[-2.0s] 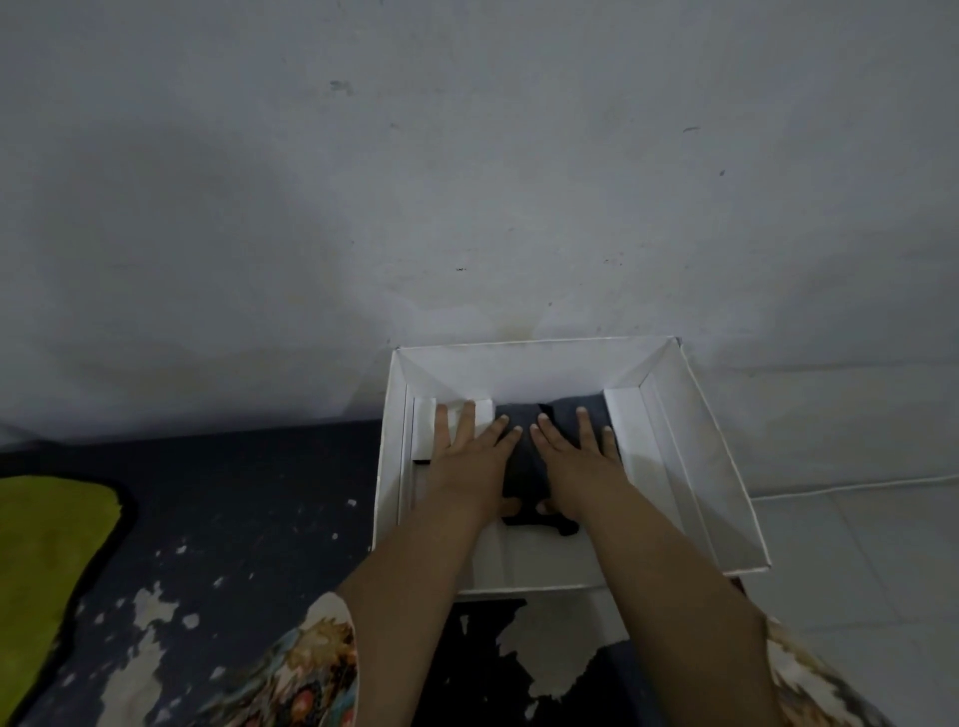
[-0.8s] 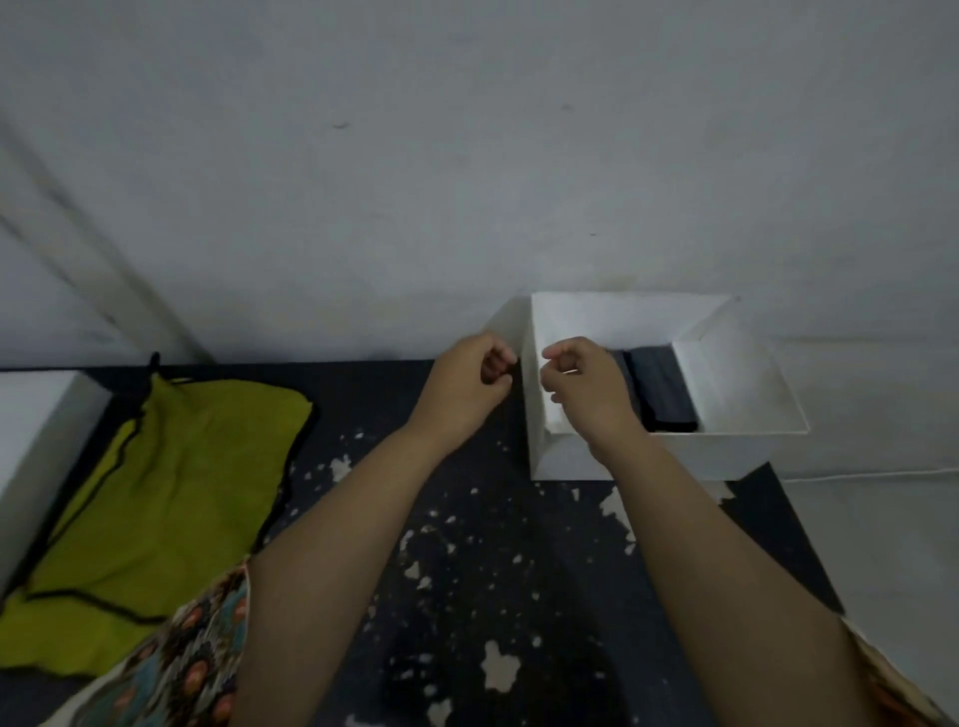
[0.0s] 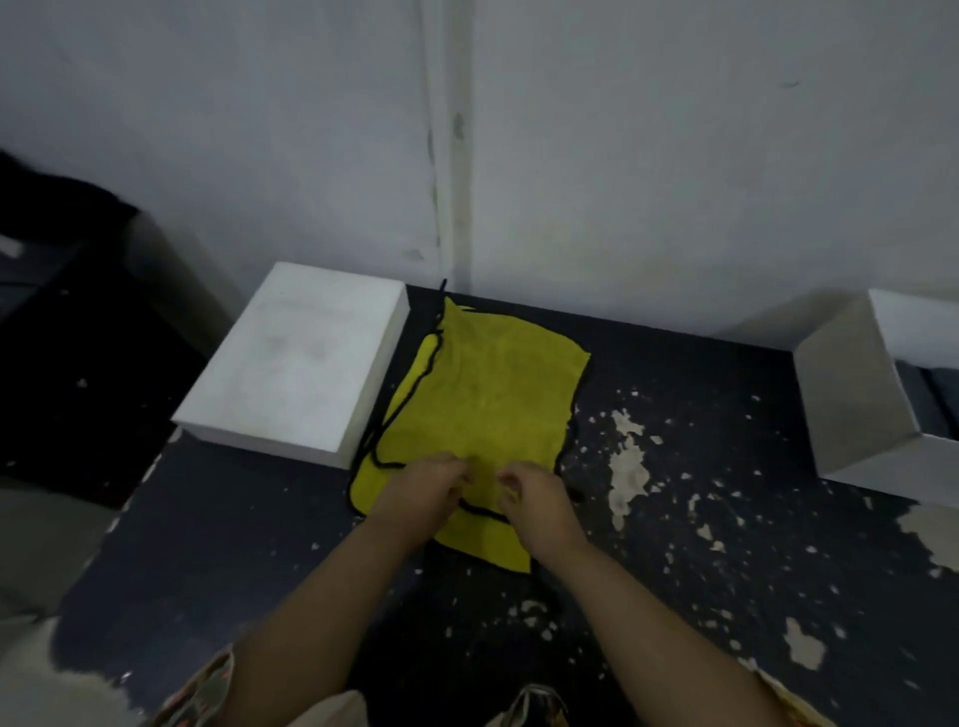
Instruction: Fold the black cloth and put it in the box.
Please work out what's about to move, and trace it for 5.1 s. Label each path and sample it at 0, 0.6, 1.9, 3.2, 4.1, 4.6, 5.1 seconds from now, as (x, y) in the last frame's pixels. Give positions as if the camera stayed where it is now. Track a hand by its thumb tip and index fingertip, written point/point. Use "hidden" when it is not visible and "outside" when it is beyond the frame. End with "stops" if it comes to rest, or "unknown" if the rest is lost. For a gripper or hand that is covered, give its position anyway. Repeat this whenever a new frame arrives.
yellow and dark gray cloth with black trim: (487, 402) (489, 406) (509, 338) (715, 393) (646, 511) (642, 509) (650, 493)
left hand: (455, 485)/(473, 473) (462, 515)/(465, 495) (412, 321)/(419, 318) (705, 361)/(693, 387) (601, 441)/(606, 439) (590, 428)/(597, 420) (623, 515)/(634, 504)
right hand: (501, 483)/(492, 468) (503, 555)/(495, 531) (614, 319)/(590, 312) outside (814, 488)/(790, 481) (785, 466)/(757, 449) (753, 542)/(743, 524)

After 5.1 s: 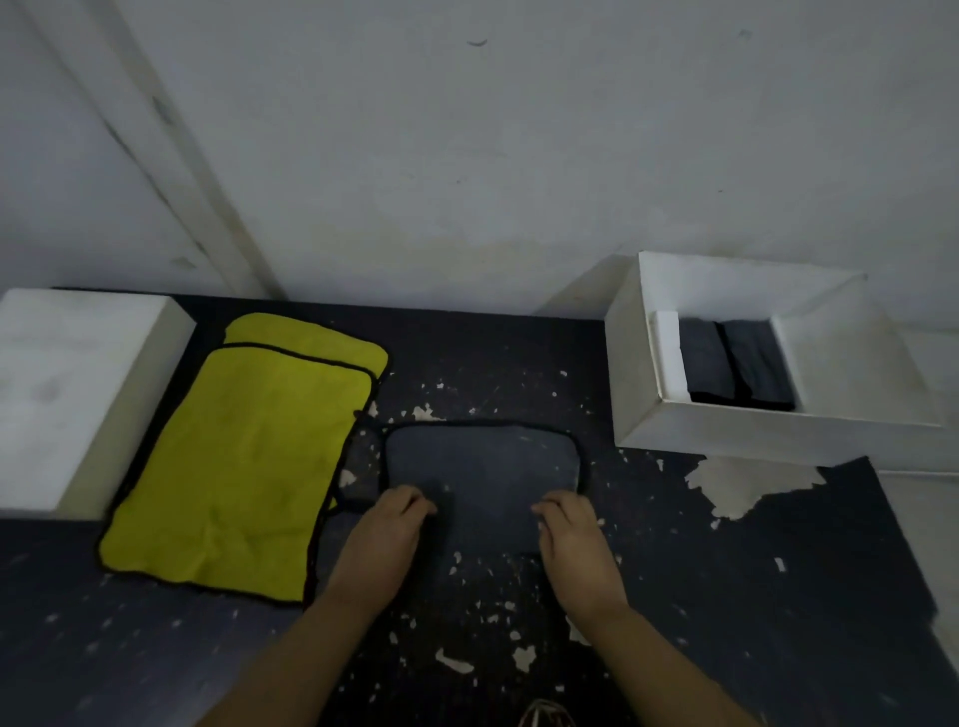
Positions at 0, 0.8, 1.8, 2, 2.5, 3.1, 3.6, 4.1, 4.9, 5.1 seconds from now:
yellow and dark gray cloth with black trim: (482, 484) (480, 503) (465, 482) (463, 477) (467, 507) (439, 495) (439, 497) (435, 482) (439, 503) (434, 503)
left hand: (414, 524)/(429, 510) (381, 574)/(383, 570) (556, 462)/(577, 462) (558, 457)/(571, 464) (476, 443)/(500, 440) (372, 466)/(397, 453) (396, 465)/(397, 460) (401, 454)/(406, 443) (389, 452)/(389, 435) (385, 453)/(391, 439)
right hand: (543, 530)/(535, 512) (581, 580)/(565, 553) (575, 567)/(593, 544) (579, 565)/(581, 549) (542, 548)/(535, 530) (398, 586)/(391, 572) (386, 584)/(388, 569) (408, 516)/(404, 512) (471, 436)/(469, 426) (472, 435)/(464, 430)

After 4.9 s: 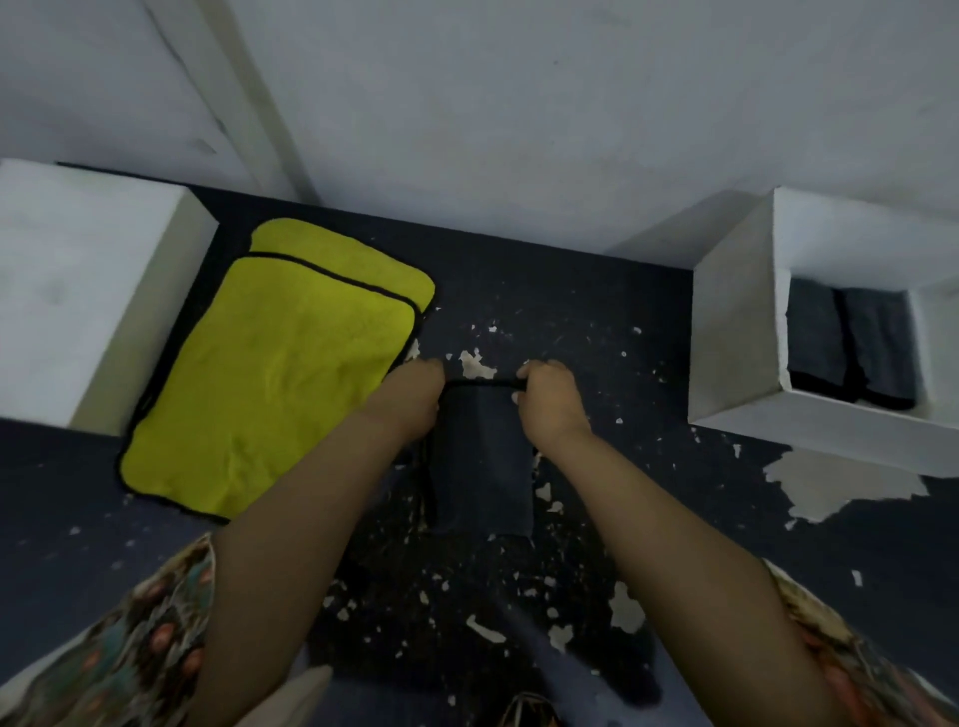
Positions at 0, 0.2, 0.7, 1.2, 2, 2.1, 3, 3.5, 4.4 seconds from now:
yellow and dark gray cloth with black trim: (481, 457) (477, 457) (473, 484) (471, 498) (465, 496) (469, 492) (554, 429) (932, 346) (863, 395)
left hand: (430, 396)/(431, 377) (427, 398)/(433, 381) (402, 507)/(414, 491) (422, 563)/(407, 551) (461, 525)/(451, 443) (458, 528)/(446, 440) (501, 404)/(493, 391) (888, 315)/(878, 314) (853, 387)/(846, 353)
right hand: (524, 389)/(521, 376) (527, 389)/(517, 381) (528, 502)/(511, 488) (512, 542)/(500, 530) (492, 514)/(499, 454) (494, 508)/(523, 444) (617, 433)/(623, 428) outside (928, 409)/(904, 375)

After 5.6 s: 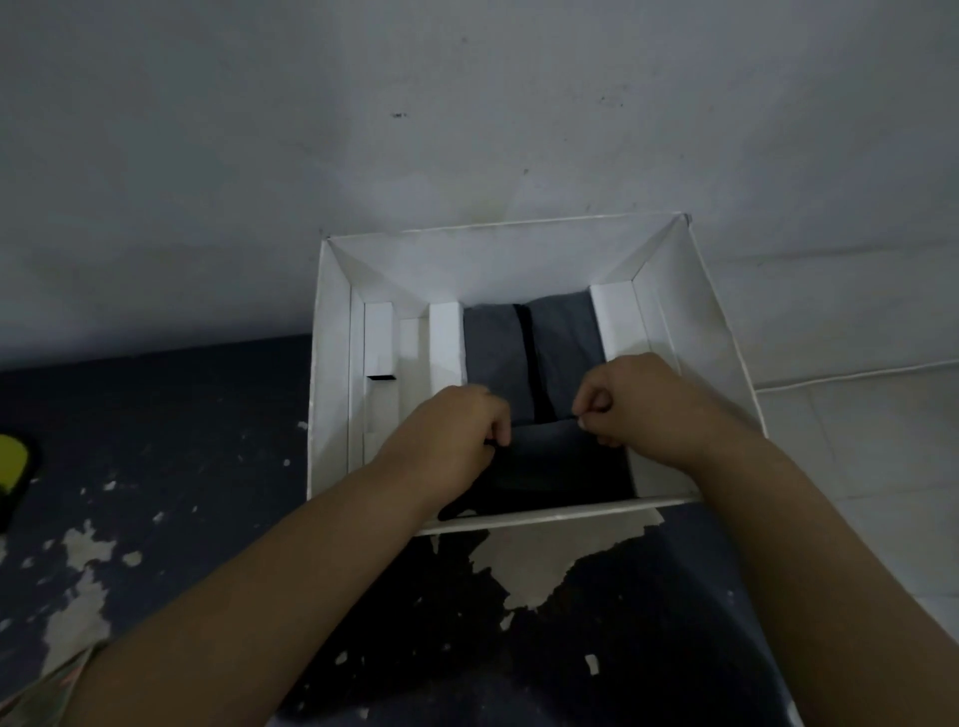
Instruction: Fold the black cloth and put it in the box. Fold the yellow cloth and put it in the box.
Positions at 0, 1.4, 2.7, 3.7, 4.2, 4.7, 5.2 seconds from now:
yellow and dark gray cloth with black trim: (548, 466) (483, 486) stops
yellow and dark gray cloth with black trim: outside outside (40, 550) outside outside (118, 245) (250, 599)
left hand: (484, 441)/(503, 436) (336, 471)/(350, 445) outside outside unknown
right hand: (582, 413)/(574, 413) (424, 458)/(402, 409) outside outside unknown

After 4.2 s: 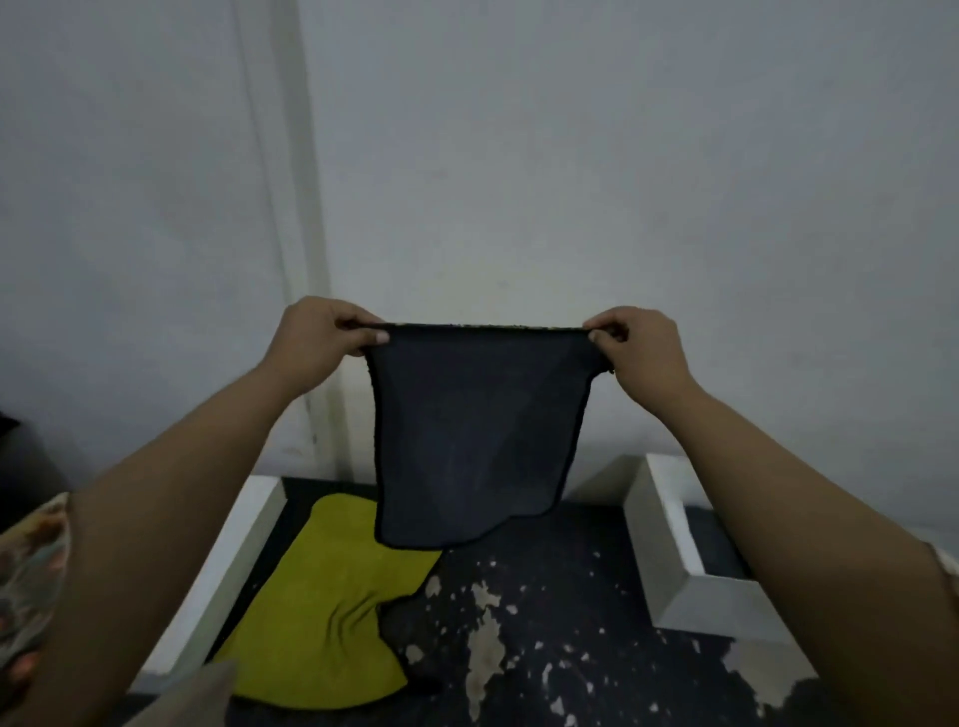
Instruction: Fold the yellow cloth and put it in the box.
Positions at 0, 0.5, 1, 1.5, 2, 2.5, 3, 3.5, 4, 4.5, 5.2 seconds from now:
yellow and dark gray cloth with black trim: (479, 427) (583, 436) (573, 675) (543, 681) (534, 677) (534, 682) (539, 693) (546, 693) (516, 670) (564, 702) (506, 678)
left hand: (383, 334)/(387, 323) (472, 395)/(478, 391) (463, 631)/(456, 649) (452, 628)/(447, 645) (452, 639)/(442, 610) (440, 709)/(431, 696) outside/(429, 717) (472, 690)/(483, 664) (622, 650)/(625, 628) (604, 634)/(611, 642) (459, 625)/(469, 618)
right hand: (599, 331)/(583, 328) (685, 388)/(667, 387) (663, 639)/(653, 635) (631, 650)/(618, 652) (616, 646)/(610, 624) (617, 725)/(628, 711) outside (620, 702)/(623, 671) outside/(603, 683) outside/(630, 717) outside

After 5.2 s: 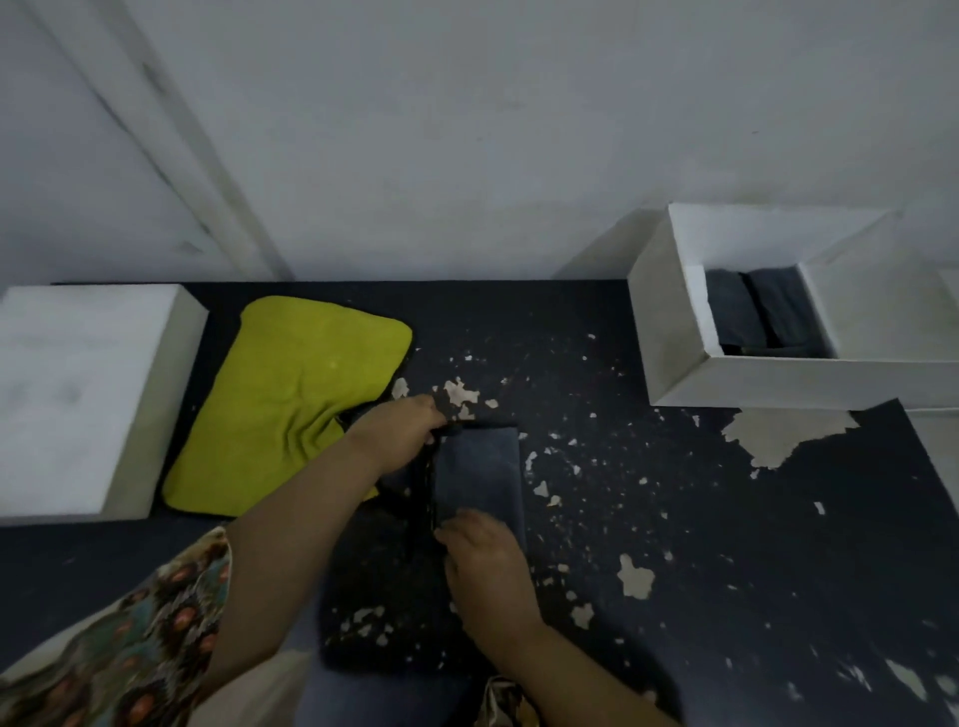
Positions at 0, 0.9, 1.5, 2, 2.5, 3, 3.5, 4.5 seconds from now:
yellow and dark gray cloth with black trim: (479, 483) (472, 495) (471, 489) (468, 516) (475, 517) (469, 523) (473, 516) (615, 302)
left hand: (429, 430)/(442, 420) (438, 446)/(428, 417) (429, 443)/(428, 431) (421, 557)/(419, 561) (427, 548)/(438, 513) (429, 534)/(459, 492) (440, 539)/(452, 469) (636, 364)/(583, 309)
right hand: (438, 582)/(429, 554) (495, 437)/(493, 400) (487, 441)/(480, 425) (509, 540)/(498, 539) (498, 619)/(500, 577) (502, 534)/(487, 478) (500, 529)/(516, 458) (643, 272)/(665, 234)

